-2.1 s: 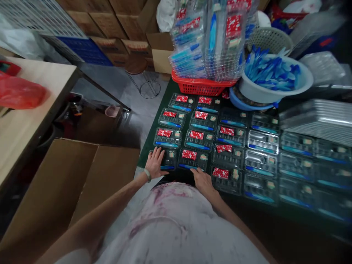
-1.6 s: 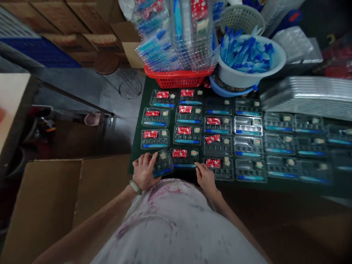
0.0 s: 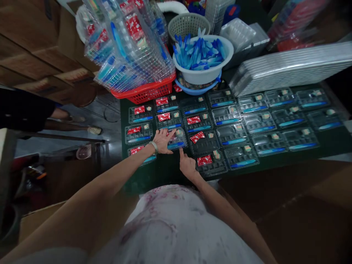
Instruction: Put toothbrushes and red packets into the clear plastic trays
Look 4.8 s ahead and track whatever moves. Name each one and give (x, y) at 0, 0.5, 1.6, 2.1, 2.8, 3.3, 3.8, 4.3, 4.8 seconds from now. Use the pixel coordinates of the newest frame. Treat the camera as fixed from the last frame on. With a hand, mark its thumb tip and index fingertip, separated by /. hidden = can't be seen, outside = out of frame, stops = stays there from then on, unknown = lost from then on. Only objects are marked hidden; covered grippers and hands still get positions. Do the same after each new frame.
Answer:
clear tray with red packet and blue toothbrush: (173, 139) (174, 153) (179, 157) (176, 163) (173, 164) (173, 165) (171, 166) (168, 166) (164, 166)
clear tray with red packet: (211, 164) (211, 164) (209, 162) (204, 166) stops
left hand: (172, 152)/(175, 129) (175, 168)/(176, 143) (178, 168)/(177, 145) (176, 175)/(174, 151) (173, 176)/(170, 152) (173, 178)/(169, 153) (172, 179)/(167, 155) (169, 179)/(164, 156) (165, 179)/(158, 156)
right hand: (183, 160)/(181, 148) (192, 172)/(189, 167) (222, 170)/(226, 166) (213, 156)/(212, 153) (215, 160)/(216, 163) (214, 162)/(213, 163) (215, 159)/(213, 160) (212, 151)/(210, 146) (204, 145)/(200, 141)

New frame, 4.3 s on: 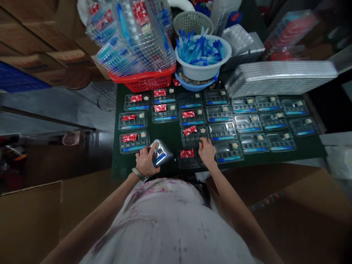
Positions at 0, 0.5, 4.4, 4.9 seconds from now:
clear tray with red packet and blue toothbrush: (158, 154) (155, 153) (131, 108) (131, 108)
left hand: (158, 166)/(155, 143) (154, 166)/(150, 143) (115, 97)/(119, 100) (116, 96)/(119, 98)
right hand: (201, 143)/(200, 139) (195, 138)/(192, 135) (127, 97)/(140, 98) (130, 95)/(139, 95)

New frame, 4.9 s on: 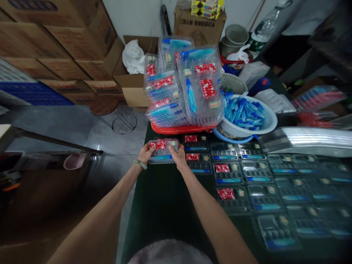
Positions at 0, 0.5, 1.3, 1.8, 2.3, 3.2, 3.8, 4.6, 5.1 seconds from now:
clear tray with red packet and blue toothbrush: (197, 162) (197, 162) (197, 194) (176, 201) (197, 179) (227, 209) (188, 212) (232, 193) (223, 195)
clear tray with red packet and blue toothbrush: (196, 142) (196, 142) (196, 142) (194, 162) hidden hidden hidden hidden hidden
clear tray with red packet and blue toothbrush: (228, 172) (228, 172) (228, 172) (228, 172) (228, 172) (228, 172) (222, 190) hidden hidden
left hand: (157, 143)/(156, 142) (151, 135)/(148, 135) (197, 212)/(199, 184) (177, 217)/(171, 193) (197, 196)/(195, 170) (225, 232)/(227, 194) (187, 233)/(182, 200) (226, 214)/(231, 182) (218, 210)/(227, 189)
right hand: (170, 144)/(177, 140) (177, 151)/(186, 145) (207, 183)/(203, 173) (201, 182)/(197, 172) (233, 226)/(231, 211) (264, 220)/(256, 208) (237, 214)/(230, 199) (253, 207)/(245, 205) (233, 195)/(233, 195)

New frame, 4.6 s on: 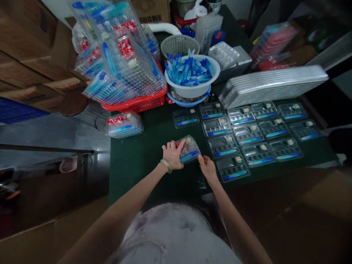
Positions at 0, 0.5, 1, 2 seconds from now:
clear tray with red packet and blue toothbrush: (186, 150) (180, 154) (124, 149) (127, 144)
left hand: (181, 166)/(183, 140) (176, 166)/(181, 148) (122, 159)/(124, 146) (136, 185)/(120, 183)
right hand: (200, 155)/(200, 157) (187, 151)/(191, 152) (132, 151)/(140, 151) (194, 177)/(191, 173)

